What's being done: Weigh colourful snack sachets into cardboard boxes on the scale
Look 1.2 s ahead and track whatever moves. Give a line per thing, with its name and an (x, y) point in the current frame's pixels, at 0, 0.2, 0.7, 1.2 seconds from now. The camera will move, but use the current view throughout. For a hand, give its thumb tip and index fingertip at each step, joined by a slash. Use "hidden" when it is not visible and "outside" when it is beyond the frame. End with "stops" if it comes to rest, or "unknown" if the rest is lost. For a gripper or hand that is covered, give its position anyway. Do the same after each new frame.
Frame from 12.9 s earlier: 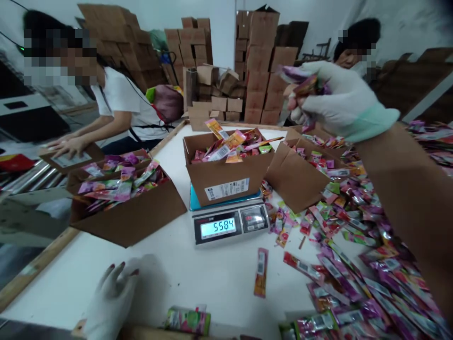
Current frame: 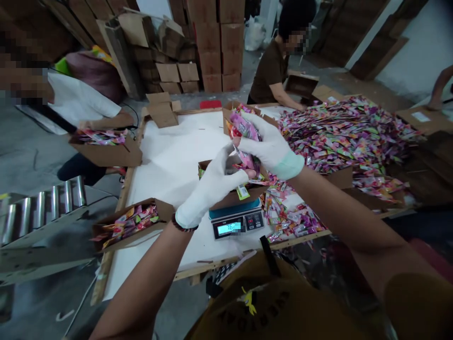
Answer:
bunch of pink and purple snack sachets: (243, 127) (240, 133) (287, 129) (329, 165)
left hand: (254, 170)/(245, 148) (249, 171)/(243, 159) (221, 172)/(226, 155) (222, 184)/(232, 178)
right hand: (232, 140)/(229, 117) (220, 140)/(222, 117) (276, 128)/(281, 119) (322, 158)/(330, 159)

